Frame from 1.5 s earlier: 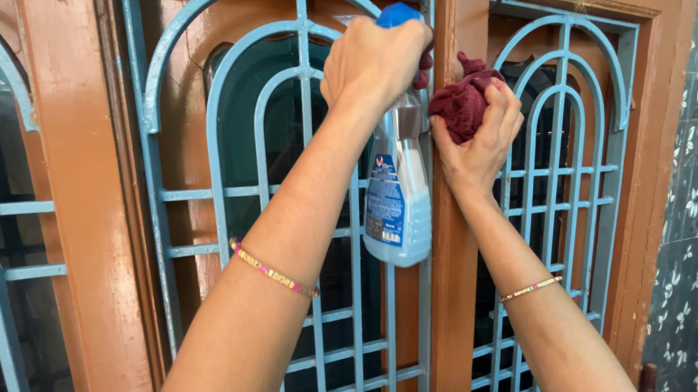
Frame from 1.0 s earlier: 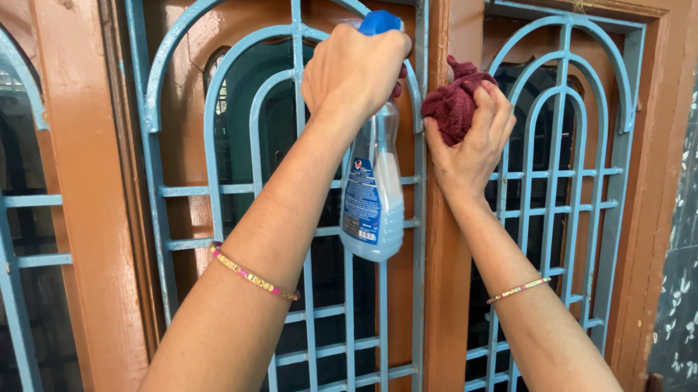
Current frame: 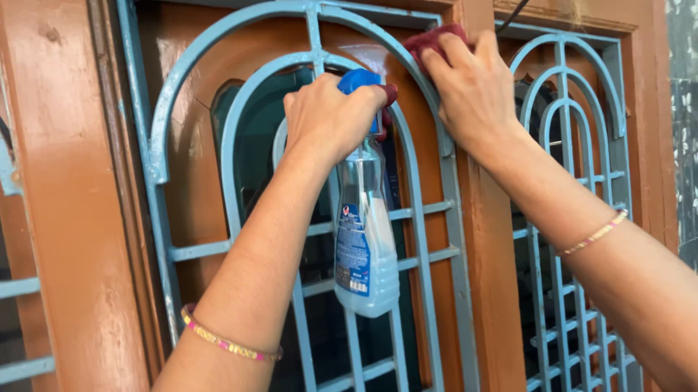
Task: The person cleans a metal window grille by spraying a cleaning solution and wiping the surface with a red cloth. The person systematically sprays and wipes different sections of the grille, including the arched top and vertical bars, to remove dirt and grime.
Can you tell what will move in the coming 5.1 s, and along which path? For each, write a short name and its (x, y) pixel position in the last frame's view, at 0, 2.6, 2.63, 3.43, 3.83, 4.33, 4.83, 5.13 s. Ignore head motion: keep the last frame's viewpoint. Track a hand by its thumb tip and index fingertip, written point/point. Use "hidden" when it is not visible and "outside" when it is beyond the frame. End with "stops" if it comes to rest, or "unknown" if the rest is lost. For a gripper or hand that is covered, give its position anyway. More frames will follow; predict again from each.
clear spray bottle with blue trigger: (365, 212) (528, 272) (537, 285) outside outside outside outside outside
dark red cloth: (436, 48) (523, 202) (524, 212) (455, 378) outside outside outside outside
left hand: (381, 85)/(373, 111) (540, 163)/(511, 171) (549, 176)/(518, 184) outside outside outside outside outside
right hand: (450, 74)/(427, 50) (547, 247)/(523, 236) (548, 261)/(523, 252) outside/(442, 385) outside outside outside outside

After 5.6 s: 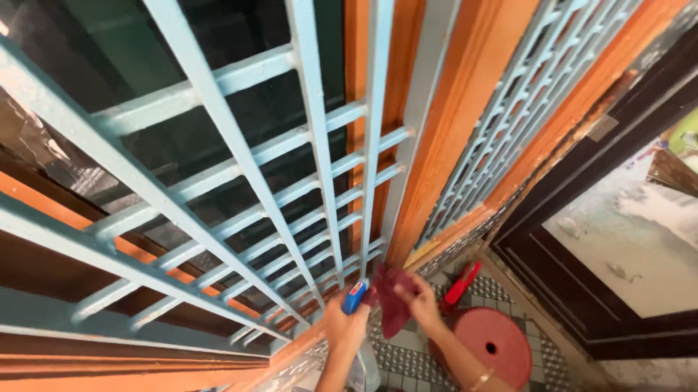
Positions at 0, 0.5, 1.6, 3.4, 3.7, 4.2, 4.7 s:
clear spray bottle with blue trigger: (362, 348) (405, 321) outside hidden hidden outside outside
dark red cloth: (393, 297) (447, 271) (507, 173) hidden hidden hidden hidden
left hand: (374, 288)/(364, 283) (444, 278)/(416, 269) unknown
right hand: (404, 287)/(398, 273) (471, 254)/(458, 242) (546, 154)/(508, 133) unknown

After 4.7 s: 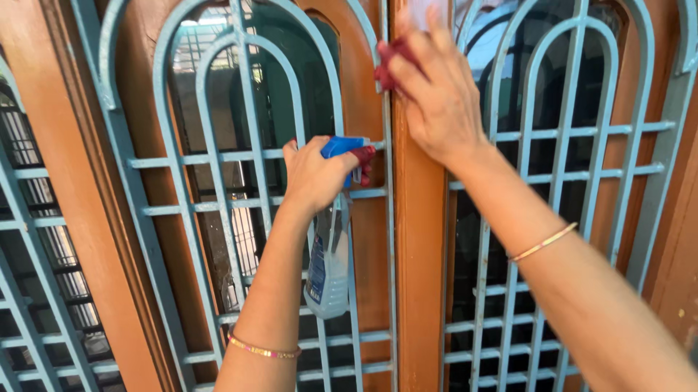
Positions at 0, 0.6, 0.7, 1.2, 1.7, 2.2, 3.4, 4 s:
clear spray bottle with blue trigger: (330, 237) (333, 235) (332, 238) outside outside outside outside outside
dark red cloth: (395, 65) (403, 136) (405, 126) (398, 244) (412, 333) (441, 322) (390, 362) outside
left hand: (369, 150)/(363, 172) (370, 150)/(364, 168) (372, 153)/(367, 170) (383, 310)/(375, 300) (383, 338)/(377, 332) (407, 351)/(393, 358) (371, 370)/(361, 369) (364, 390)/(364, 374)
right hand: (410, 98)/(398, 76) (400, 175)/(394, 159) (397, 161)/(395, 144) (404, 262)/(392, 251) (408, 338)/(398, 325) (432, 337)/(435, 319) (391, 365)/(382, 355) outside

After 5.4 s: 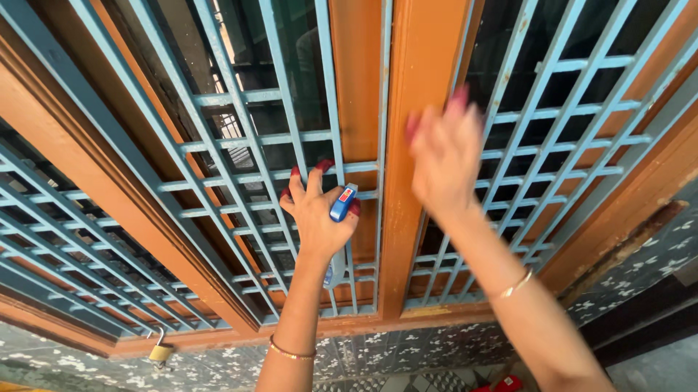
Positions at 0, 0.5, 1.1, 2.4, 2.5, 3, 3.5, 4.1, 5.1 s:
clear spray bottle with blue trigger: (337, 253) (340, 250) (336, 258) (348, 343) (345, 348) (347, 373) (363, 374) (369, 379) (388, 325)
dark red cloth: (438, 120) (441, 117) (405, 213) (400, 214) (400, 235) (400, 279) (404, 305) (401, 309) (413, 256)
left hand: (353, 213)/(347, 200) (356, 210)/(348, 198) (355, 215)/(349, 206) (356, 305)/(347, 294) (354, 306)/(345, 300) (358, 330)/(350, 324) (382, 351)/(374, 342) (387, 364)/(380, 354) (399, 303)/(391, 301)
right hand: (418, 140)/(426, 127) (412, 140)/(407, 131) (389, 226)/(381, 214) (381, 241)/(373, 233) (379, 256)/(372, 249) (390, 297)/(379, 290) (393, 324)/(381, 315) (391, 326)/(379, 320) (398, 281)/(385, 273)

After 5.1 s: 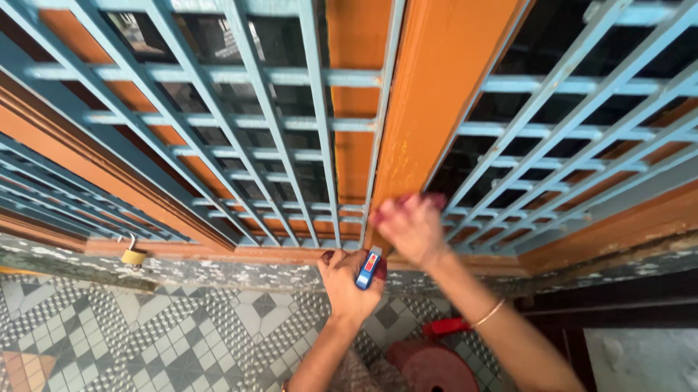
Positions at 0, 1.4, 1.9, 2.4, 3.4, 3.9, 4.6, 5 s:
clear spray bottle with blue trigger: (364, 289) (317, 242) hidden hidden hidden hidden hidden hidden
dark red cloth: (412, 206) (424, 123) hidden hidden hidden hidden hidden hidden
left hand: (382, 265)/(373, 261) (369, 179)/(338, 170) unknown
right hand: (388, 231)/(374, 220) (394, 129)/(385, 114) unknown

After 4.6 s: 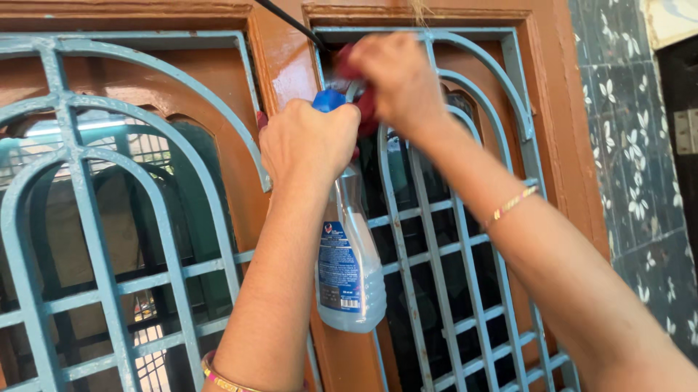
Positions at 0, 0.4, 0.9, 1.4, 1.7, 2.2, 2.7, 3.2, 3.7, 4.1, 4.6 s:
clear spray bottle with blue trigger: (346, 223) (349, 224) (343, 225) (328, 229) (327, 235) (320, 227) (329, 226) (355, 299) (355, 327) outside outside
dark red cloth: (358, 85) (357, 126) (356, 113) (347, 104) (362, 152) (371, 231) (376, 237) (384, 269) (385, 289) (398, 346) (401, 362)
left hand: (341, 113)/(325, 132) (350, 105)/(345, 134) (347, 103)/(311, 120) (341, 114)/(344, 128) (338, 117)/(349, 123) (340, 116)/(346, 134) (349, 115)/(355, 131) (379, 181)/(375, 208) (374, 206)/(373, 221) (401, 293)/(397, 303) (407, 338)/(405, 354)
right hand: (377, 75)/(359, 53) (365, 110)/(344, 85) (377, 102)/(356, 79) (355, 105)/(351, 72) (371, 127)/(358, 103) (376, 211)/(373, 184) (374, 234)/(381, 195) (387, 269)/(392, 232) (393, 301)/(393, 263) (402, 347)/(402, 307) (398, 371)/(402, 322)

